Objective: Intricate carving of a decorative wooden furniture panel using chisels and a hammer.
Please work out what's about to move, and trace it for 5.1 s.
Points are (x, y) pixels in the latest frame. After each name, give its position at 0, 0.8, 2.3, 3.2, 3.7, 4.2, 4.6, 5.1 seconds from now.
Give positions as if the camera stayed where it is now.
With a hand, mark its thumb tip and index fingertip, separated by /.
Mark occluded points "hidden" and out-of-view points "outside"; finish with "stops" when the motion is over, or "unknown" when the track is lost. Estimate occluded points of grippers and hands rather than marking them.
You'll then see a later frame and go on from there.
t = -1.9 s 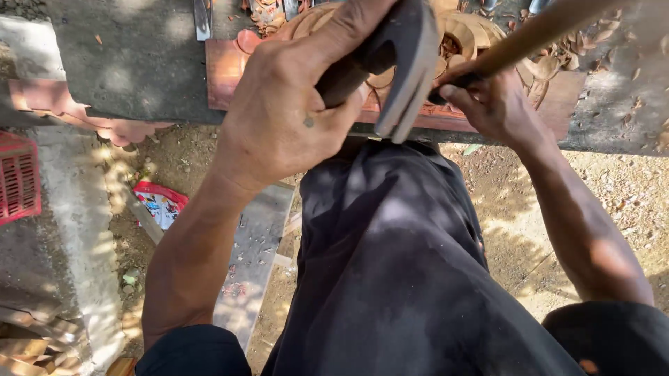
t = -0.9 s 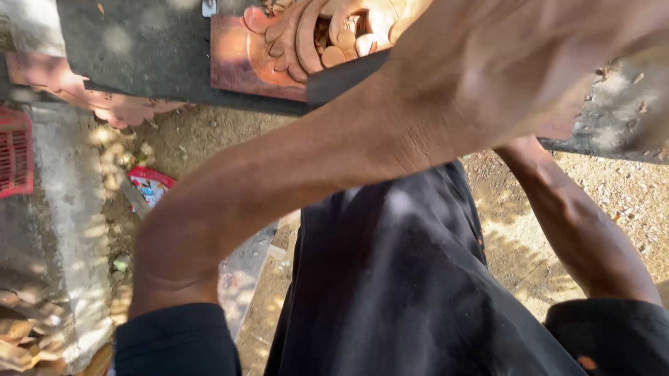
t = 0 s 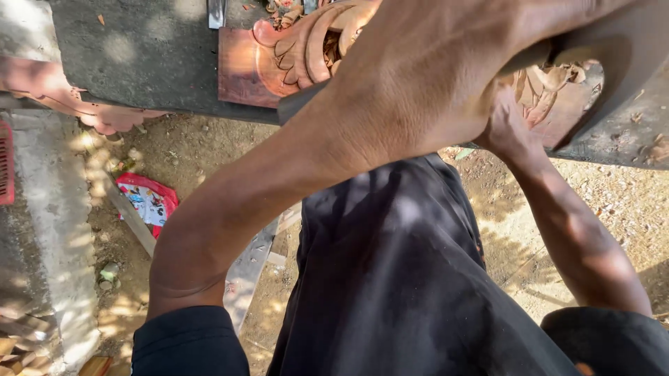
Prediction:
claw hammer: (559, 50) outside (494, 45) (329, 59) (342, 61) (346, 64) (350, 58) (334, 66)
wide chisel with light wooden handle: hidden hidden hidden (490, 62) (542, 26) (486, 104) (526, 119) (478, 124)
left hand: (540, 99)/outside (519, 54)/outside (500, 40)/outside (341, 74)/(339, 15) (348, 76)/(346, 21) (353, 81)/(353, 25) (355, 71)/(354, 17) (341, 78)/(334, 27)
right hand: (449, 116)/(456, 93) (443, 99)/(443, 98) (456, 105)/(461, 86) (444, 81)/(449, 62) (537, 57)/(533, 22) (487, 120)/(479, 65) (516, 135)/(508, 99) (475, 134)/(478, 84)

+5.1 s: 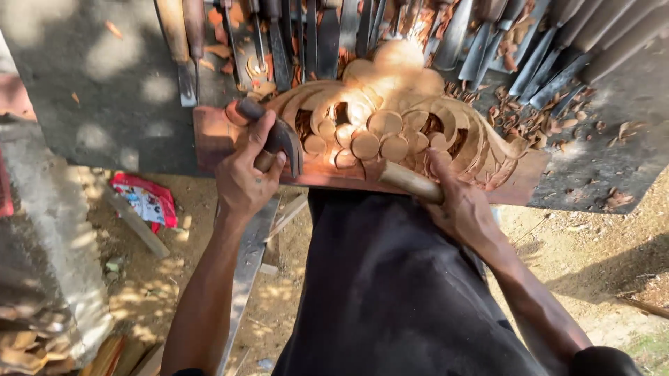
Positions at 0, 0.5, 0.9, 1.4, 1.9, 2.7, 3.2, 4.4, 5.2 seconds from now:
claw hammer: (272, 144) (268, 138) (262, 134) (268, 132) (267, 131) (250, 126) (106, 121) (97, 119) (71, 133)
wide chisel with light wooden handle: (431, 192) (544, 46) outside stops
left hand: (282, 152)/(268, 108) (277, 150)/(264, 105) (275, 145)/(259, 98) (281, 139)/(265, 94) (280, 143)/(266, 97) (263, 144)/(242, 95) (138, 130)/(77, 85) (107, 99)/(104, 109) (89, 98)/(91, 103)
right hand: (427, 202)/(434, 151) (513, 69)/(541, 40) (516, 47)/outside (440, 165)/(459, 125) (438, 163)/(455, 124) (439, 153)/(464, 124) (435, 151)/(459, 125) (449, 161)/(475, 130) (464, 136)/(486, 122)

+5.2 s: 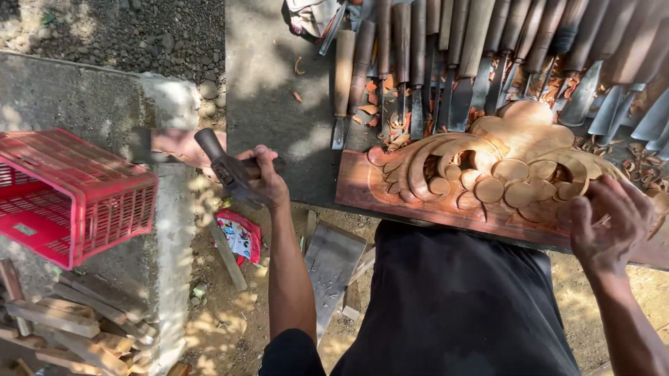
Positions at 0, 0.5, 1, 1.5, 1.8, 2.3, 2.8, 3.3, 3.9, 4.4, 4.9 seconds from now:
claw hammer: (240, 172) (241, 177) (237, 174) (238, 185) (242, 182) (244, 159) (323, 145) (439, 243) (609, 300) outside (573, 227)
narrow chisel with dark brown handle: (537, 56) (537, 56) (537, 56) (537, 56) (537, 56) (565, 89) (547, 194) (558, 184) hidden hidden hidden
left hand: (260, 148)/(258, 151) (260, 149)/(259, 150) (258, 152)/(256, 153) (262, 159)/(258, 159) (266, 156)/(263, 158) (270, 142)/(265, 143) (349, 157)/(337, 157) (450, 256)/(452, 205) (564, 300)/(649, 282) (625, 256)/outside (554, 219)/outside
right hand: (574, 199)/(595, 188) (452, 87)/(451, 81) (569, 70)/(573, 63) (577, 83)/(582, 78) (539, 86)/(552, 83) (543, 124)/(541, 115) (506, 197)/(519, 190) (519, 195)/(539, 175) (527, 188)/(549, 153) (527, 191)/(555, 161) (513, 204)/(526, 198)

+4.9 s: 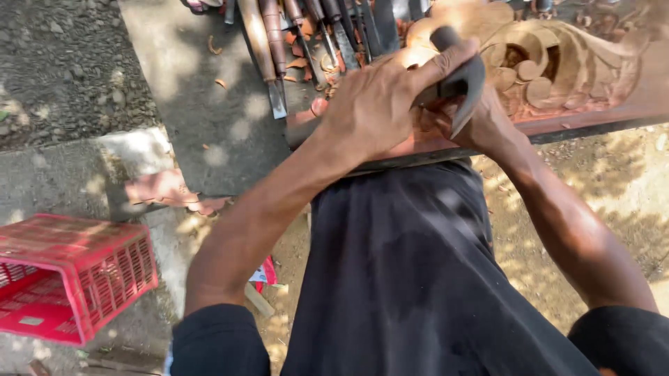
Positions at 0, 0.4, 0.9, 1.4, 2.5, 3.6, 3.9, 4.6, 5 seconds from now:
claw hammer: (434, 89) (305, 126) (297, 142) (258, 89) (353, 94) (342, 52) (394, 43) (447, 35) (427, 68)
narrow chisel with dark brown handle: hidden (418, 88) (406, 100) (451, 121) hidden (463, 75) (460, 81) (455, 93) (447, 105)
left hand: (428, 95)/(479, 28) (319, 134)/(288, 76) (308, 156)/(285, 103) (273, 109)/(259, 48) (426, 86)/(443, 60) (350, 66)/outside (391, 53)/outside (441, 53)/outside (439, 70)/(486, 24)
right hand: (430, 113)/(438, 102) (395, 109)/(390, 96) (391, 117)/(392, 97) (427, 113)/(444, 109) (401, 122)/(438, 110) (425, 89)/(436, 77) (433, 99)/(447, 92) (429, 103)/(438, 84) (422, 109)/(426, 98)

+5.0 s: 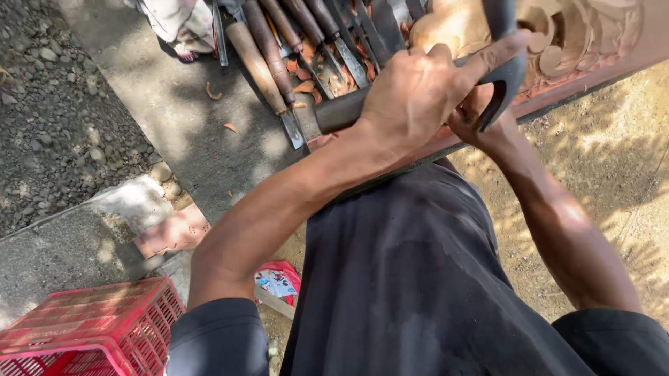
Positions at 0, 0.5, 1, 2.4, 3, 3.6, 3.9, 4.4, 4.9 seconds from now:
claw hammer: (460, 71) (401, 76) (329, 111) (387, 150) (280, 208) (243, 244) (253, 240) (258, 243) (260, 237)
narrow chisel with dark brown handle: (476, 95) (471, 116) (391, 136) (402, 136) (524, 135) (541, 233) (570, 245) (664, 210) (655, 69)
left hand: (471, 68)/(529, 11) (397, 108)/(421, 21) (351, 130)/(325, 57) (366, 151)/(380, 111) (289, 215)/(257, 183) (252, 235)/(232, 215) (264, 231)/(243, 207) (265, 223)/(258, 221) (269, 220)/(258, 214)
right hand: (447, 105)/(450, 92) (453, 117)/(463, 109) (389, 153)/(388, 131) (418, 105)/(391, 132) (563, 103)/(518, 150) (610, 218)/(579, 223) (632, 208)/(607, 211) outside (643, 42)/(635, 54)

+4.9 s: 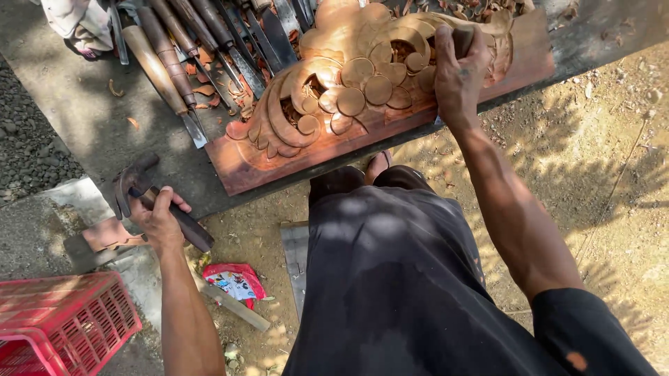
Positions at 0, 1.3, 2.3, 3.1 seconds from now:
claw hammer: (157, 204) (162, 197) (173, 176) (175, 162)
narrow chisel with dark brown handle: (458, 52) (452, 108) outside outside
left hand: (166, 188)/(156, 182) (171, 184)/(161, 175) (184, 167)/(172, 165) (185, 151)/(178, 153)
right hand: (441, 30)/(446, 42) (489, 50)/(470, 69) outside outside

